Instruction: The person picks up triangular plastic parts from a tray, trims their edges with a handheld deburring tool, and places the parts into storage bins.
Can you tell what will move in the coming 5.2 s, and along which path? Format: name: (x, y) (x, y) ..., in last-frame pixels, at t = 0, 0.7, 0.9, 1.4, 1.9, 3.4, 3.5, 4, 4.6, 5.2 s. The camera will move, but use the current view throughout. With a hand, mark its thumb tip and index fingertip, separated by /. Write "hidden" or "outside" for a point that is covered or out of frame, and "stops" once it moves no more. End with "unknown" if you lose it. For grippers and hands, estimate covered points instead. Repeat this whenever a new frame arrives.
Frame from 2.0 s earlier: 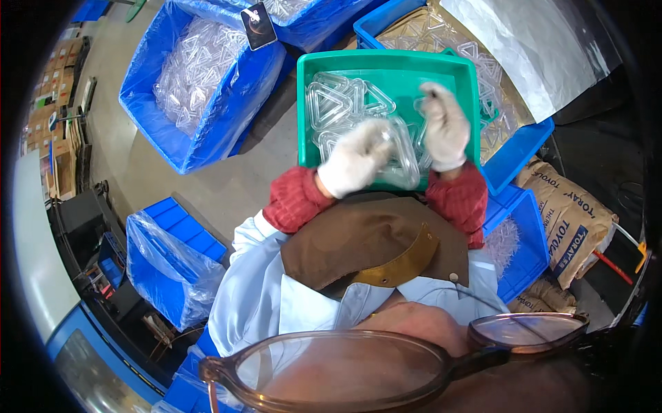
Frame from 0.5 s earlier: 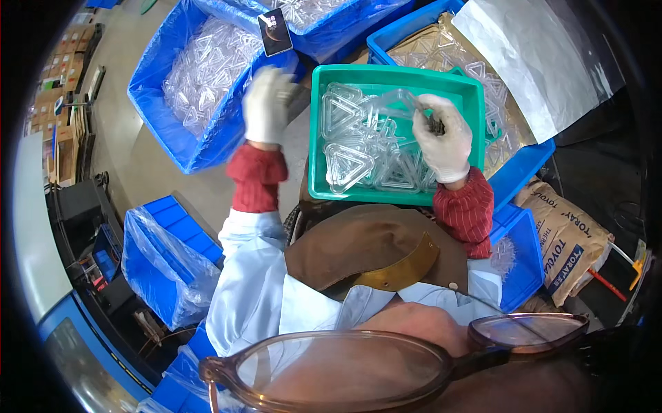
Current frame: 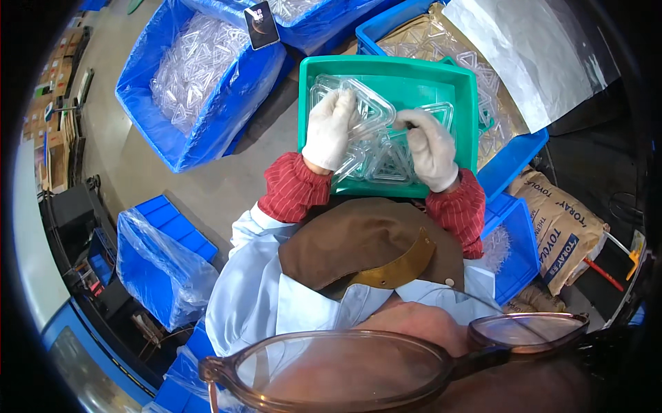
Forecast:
black deburring tool: (404, 125) (403, 103) (402, 98) (401, 88) (372, 126) (435, 168) (437, 160) (452, 162) (467, 165) (412, 116)
clear triangular plastic part: (365, 108) (398, 185) (377, 125) (342, 110) (299, 65) hidden hidden hidden hidden hidden
clear triangular plastic part: hidden hidden hidden hidden (345, 139) (353, 131) (356, 129) (348, 107) (382, 135) (411, 193)
clear plastic sprue: hidden hidden hidden hidden hidden (402, 134) (402, 129) (547, 172) hidden hidden
left hand: (346, 92)/(358, 103) (392, 159)/(391, 153) (366, 118)/(373, 125) (323, 120)/(329, 129) (284, 80)/(291, 89) (337, 95)/(361, 121) (340, 100)/(362, 120) (322, 97)/(339, 104) (361, 106)/(376, 129) (395, 158)/(389, 167)
right hand: (408, 132)/(400, 115) (398, 114)/(395, 104) (406, 125)/(402, 114) (379, 90)/(388, 95) (363, 131)/(359, 122) (428, 151)/(411, 138) (425, 147)/(413, 132) (541, 184)/(544, 178) (470, 173)/(464, 160) (412, 123)/(406, 117)

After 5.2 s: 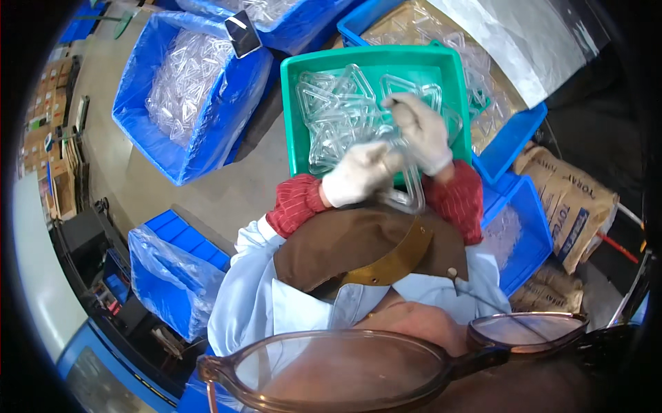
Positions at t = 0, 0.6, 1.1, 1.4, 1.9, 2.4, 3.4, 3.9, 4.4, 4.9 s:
black deburring tool: (394, 102) (409, 106) (374, 75) (414, 87) (416, 104) (398, 114) hidden hidden (419, 105) (396, 120)
clear triangular plastic part: (402, 180) (354, 120) (322, 113) (320, 104) hidden hidden hidden hidden hidden hidden
clear triangular plastic part: (353, 85) (353, 85) (354, 73) (376, 85) (377, 80) (353, 103) (369, 121) (342, 104) hidden hidden
clear triangular plastic part: (397, 89) (397, 89) (397, 89) (397, 89) (397, 89) (397, 89) (397, 89) (396, 90) (378, 113) (362, 112)
left hand: (381, 147)/(377, 156) (337, 129)/(339, 128) (310, 122)/(314, 120) (303, 114)/(309, 116) (192, 87)/(207, 80) (336, 95)/(347, 98) (361, 120)/(360, 122) (323, 112)/(327, 110) (352, 68)/(377, 89) (340, 89)/(350, 105)
right hand: (394, 109)/(389, 104) (387, 99)/(386, 107) (362, 82)/(369, 83) (391, 89)/(389, 93) (396, 103)/(392, 87) (398, 119)/(392, 106) (396, 107)/(390, 102) (408, 81)/(412, 74) (396, 109)/(398, 94) (393, 128)/(390, 117)

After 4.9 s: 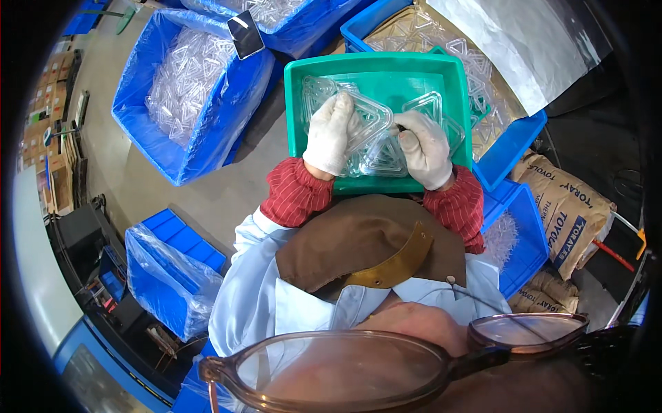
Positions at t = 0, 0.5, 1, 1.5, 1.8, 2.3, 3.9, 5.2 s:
black deburring tool: (399, 127) (398, 124) (420, 112) (374, 101) (378, 120) (445, 98) (547, 218) (411, 116)
clear triangular plastic part: (365, 119) (370, 128) (371, 109) (276, 65) (208, 64) (214, 34) hidden hidden
clear triangular plastic part: hidden hidden hidden hidden (354, 122) (383, 120) (332, 111) (373, 132)
left hand: (344, 94)/(353, 111) (355, 108)/(370, 119) (355, 109)/(360, 114) (261, 74)/(269, 77) (190, 81)/(198, 80) (214, 42)/(218, 38) (296, 85)/(321, 90) (348, 111)/(357, 130)
right hand: (395, 135)/(393, 124) (395, 124)/(393, 115) (389, 114)/(389, 116) (360, 113)/(371, 112) (369, 129)/(370, 128) (417, 100)/(413, 97) (537, 212)/(533, 214) (410, 122)/(404, 113)

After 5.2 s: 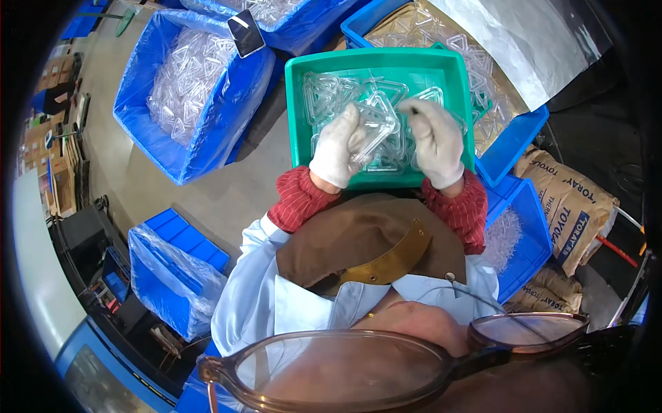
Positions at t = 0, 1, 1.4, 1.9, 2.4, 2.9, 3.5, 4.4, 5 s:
black deburring tool: (413, 110) (390, 99) (432, 106) (416, 103) (423, 114) (432, 127) (434, 110) (435, 89) (451, 95)
clear triangular plastic part: (374, 127) (370, 150) (317, 90) hidden hidden hidden hidden hidden hidden
clear triangular plastic part: hidden (380, 115) (391, 117) (371, 95) (362, 107) (371, 118) (384, 145) (313, 74) (300, 77)
clear plastic sprue: hidden hidden (393, 76) (418, 63) hidden hidden hidden hidden hidden
left hand: (350, 106)/(359, 126) (349, 138)/(355, 150) (288, 72)/(302, 85) (354, 76)/(363, 84) (334, 89)/(350, 98) (342, 96)/(357, 111) (379, 128)/(382, 141) (288, 55)/(293, 80) (282, 86)/(290, 94)
right hand: (411, 116)/(405, 107) (380, 113)/(393, 107) (405, 110)/(410, 118) (390, 98)/(397, 95) (544, 159)/(553, 152) (428, 131)/(422, 122) (391, 123)/(388, 113) (414, 94)/(419, 90) (425, 87)/(423, 88)

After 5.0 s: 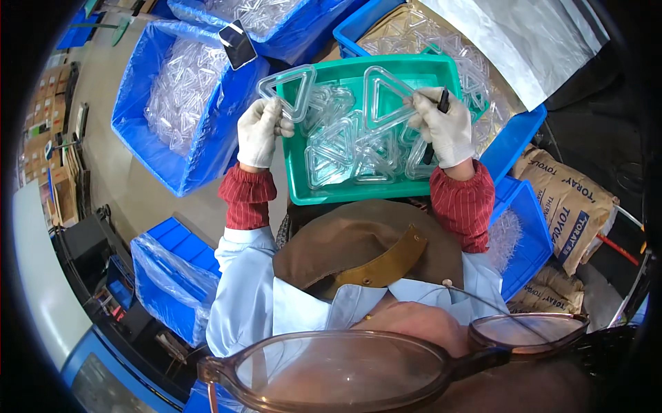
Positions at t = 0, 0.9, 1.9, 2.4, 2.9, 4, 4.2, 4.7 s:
black deburring tool: (443, 103) (364, 166) (420, 133) (440, 121) (428, 134) (398, 126) (385, 137) (382, 134)
clear triangular plastic part: (386, 98) (323, 107) (359, 147) hidden hidden hidden hidden hidden
clear triangular plastic part: hidden (414, 117) (414, 117) (414, 117) (378, 144) (353, 124) (353, 127) (358, 131)
clear plastic sprue: (363, 148) (329, 142) hidden hidden hidden hidden hidden hidden
left hand: (273, 101)/(282, 108) (300, 108)/(322, 103) (336, 122)/(345, 144) (296, 31)/(300, 25) (362, 108)/(398, 139) (334, 109)/(345, 115) (331, 109)/(346, 120) (343, 116)/(355, 130)
right hand: (416, 97)/(414, 97) (344, 159)/(342, 140) (425, 94)/(420, 90) (443, 122)/(449, 118) (405, 134)/(399, 121) (399, 130)/(388, 116) (380, 145)/(379, 131) (375, 139)/(378, 125)

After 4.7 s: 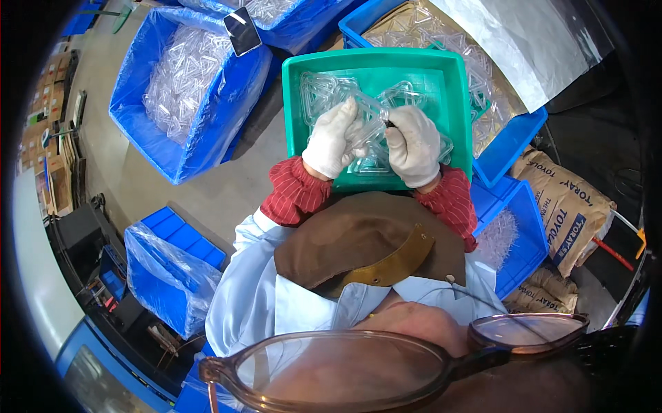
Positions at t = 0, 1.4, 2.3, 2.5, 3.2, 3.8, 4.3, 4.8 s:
black deburring tool: (389, 124) (428, 88) (407, 115) (403, 111) (387, 129) (383, 130) (396, 122) (408, 116)
clear triangular plastic part: hidden (388, 87) (371, 117) (358, 115) (360, 119) (356, 124) (369, 140) (361, 120)
left hand: (349, 104)/(360, 120) (255, 85)/(264, 80) (359, 112)/(342, 86) (354, 113)/(359, 111) (338, 101)/(354, 114) (336, 106)/(355, 116) (349, 123)/(359, 137) (350, 129)/(356, 130)
right hand: (382, 128)/(385, 114) (398, 88)/(401, 91) (386, 107)/(386, 104) (385, 116)/(384, 104) (379, 134)/(382, 120) (376, 138)/(378, 122) (395, 114)/(396, 105) (384, 112)/(388, 122)

